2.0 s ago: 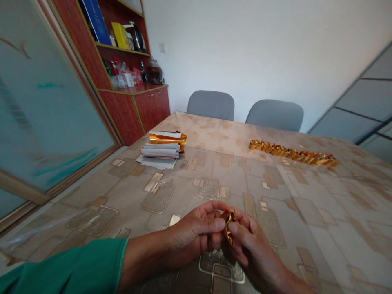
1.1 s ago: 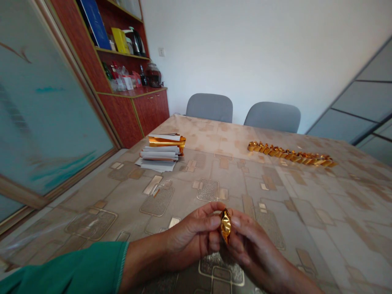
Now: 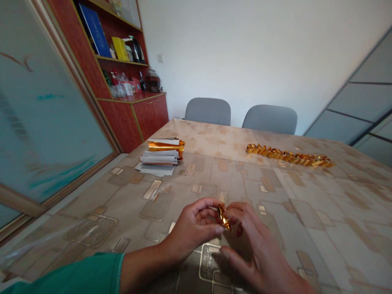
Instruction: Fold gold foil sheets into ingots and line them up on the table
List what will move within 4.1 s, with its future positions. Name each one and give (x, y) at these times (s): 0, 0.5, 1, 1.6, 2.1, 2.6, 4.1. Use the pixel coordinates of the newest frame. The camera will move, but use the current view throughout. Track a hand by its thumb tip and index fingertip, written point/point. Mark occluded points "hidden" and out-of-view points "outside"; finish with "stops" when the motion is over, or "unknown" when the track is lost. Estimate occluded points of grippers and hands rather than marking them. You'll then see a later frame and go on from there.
gold foil ingot: (224, 218) (223, 221) (223, 222) (224, 219) (230, 206) (255, 175) hidden
left hand: (227, 232)/(221, 209) (223, 225)/(220, 212) (223, 225)/(221, 213) (223, 223)/(219, 210) (222, 219)/(217, 200) (226, 228)/(222, 214) (225, 228)/(226, 221)
right hand: (227, 242)/(221, 223) (226, 238)/(217, 226) (225, 236)/(215, 221) (226, 235)/(217, 214) (239, 215)/(234, 215) (257, 178)/(256, 179) unknown

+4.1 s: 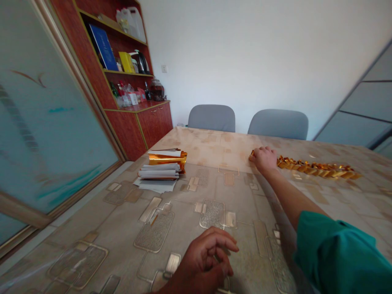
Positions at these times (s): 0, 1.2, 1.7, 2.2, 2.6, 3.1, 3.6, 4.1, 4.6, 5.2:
gold foil sheet with white back: hidden hidden hidden (161, 168) (157, 152) (264, 277) (251, 227) (248, 280) (254, 257) (250, 254)
left hand: (236, 268)/(236, 256) (233, 270)/(237, 257) (169, 167)/(175, 168) (148, 171)/(144, 177) (137, 157)/(141, 157) (238, 283)/(240, 287) (234, 250)/(228, 201) outside (224, 256)/(237, 238) (224, 257)/(230, 255)

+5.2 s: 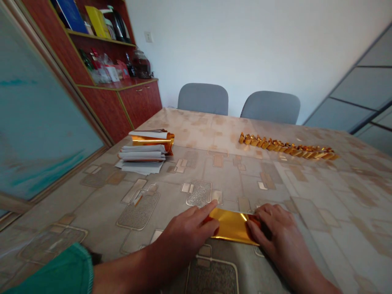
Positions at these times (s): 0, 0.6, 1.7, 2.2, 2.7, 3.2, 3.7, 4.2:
left hand: (208, 230)/(214, 229) (211, 227)/(213, 226) (224, 251)/(235, 242) (190, 242)/(206, 242) (208, 243)/(210, 239) (213, 231)/(211, 233) (211, 230)/(210, 232) (206, 232)/(211, 234)
right hand: (249, 220)/(253, 228) (248, 219)/(255, 227) (259, 271)/(245, 247) (253, 273)/(243, 246) (258, 283)/(246, 249) (243, 248)/(235, 238) (232, 235)/(225, 240) (218, 244)/(221, 248)

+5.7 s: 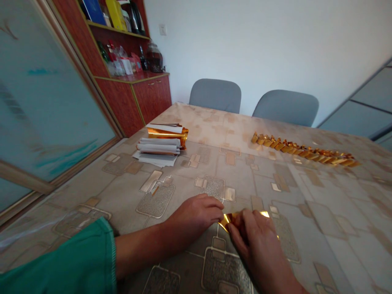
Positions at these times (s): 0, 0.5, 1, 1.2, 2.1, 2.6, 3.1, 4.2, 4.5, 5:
gold foil sheet with white back: (235, 220) (235, 221) (234, 222) (232, 221) (232, 220) (233, 244) (219, 269) (222, 263) (224, 231) (225, 235)
left hand: (223, 218)/(225, 223) (220, 221)/(223, 220) (213, 236)/(228, 230) (213, 237)/(226, 231) (216, 247)/(234, 237) (210, 243)/(224, 244) (221, 263)/(221, 262) (220, 238)/(234, 241) (221, 267)/(227, 255) (220, 230)/(220, 235)
right hand: (232, 219)/(237, 232) (235, 224)/(229, 221) (236, 227)/(229, 222) (236, 227)/(228, 220) (236, 231)/(229, 214) (241, 280)/(235, 254) outside/(216, 273) (237, 282)/(222, 249) (234, 259)/(226, 230) (233, 252)/(223, 223)

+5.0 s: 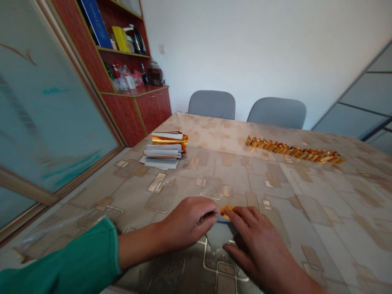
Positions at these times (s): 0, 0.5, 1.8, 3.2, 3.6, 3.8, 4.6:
left hand: (218, 219)/(218, 224) (217, 213)/(219, 215) (207, 223)/(202, 225) (206, 240)/(221, 234) (202, 235)/(214, 231) (212, 232)/(210, 232) (217, 215)/(217, 217)
right hand: (231, 241)/(221, 216) (242, 230)/(228, 213) (220, 223)/(227, 231) (228, 227)/(229, 227) (229, 228)/(229, 230) (229, 223)/(231, 230) (229, 208)/(230, 212)

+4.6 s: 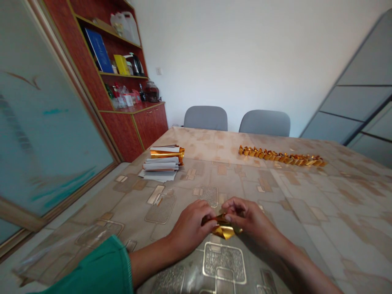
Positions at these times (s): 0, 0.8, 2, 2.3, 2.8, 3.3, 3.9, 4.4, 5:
gold foil sheet with white back: (225, 226) (221, 222) (231, 212) (231, 212) (231, 215) (233, 220) (235, 232) (233, 236) (234, 232)
left hand: (215, 222)/(215, 225) (215, 208)/(207, 206) (213, 226)/(218, 222) (212, 229)/(219, 223) (224, 231)/(218, 225) (223, 217)/(226, 213) (232, 227)/(224, 233) (225, 246)/(228, 246) (223, 245)/(229, 245)
right hand: (225, 214)/(226, 218) (219, 215)/(219, 219) (226, 232)/(222, 230) (230, 235)/(218, 226) (241, 221)/(239, 231) (241, 213)/(239, 213) (241, 244)/(242, 251) (241, 250)/(239, 257) (247, 233)/(250, 245)

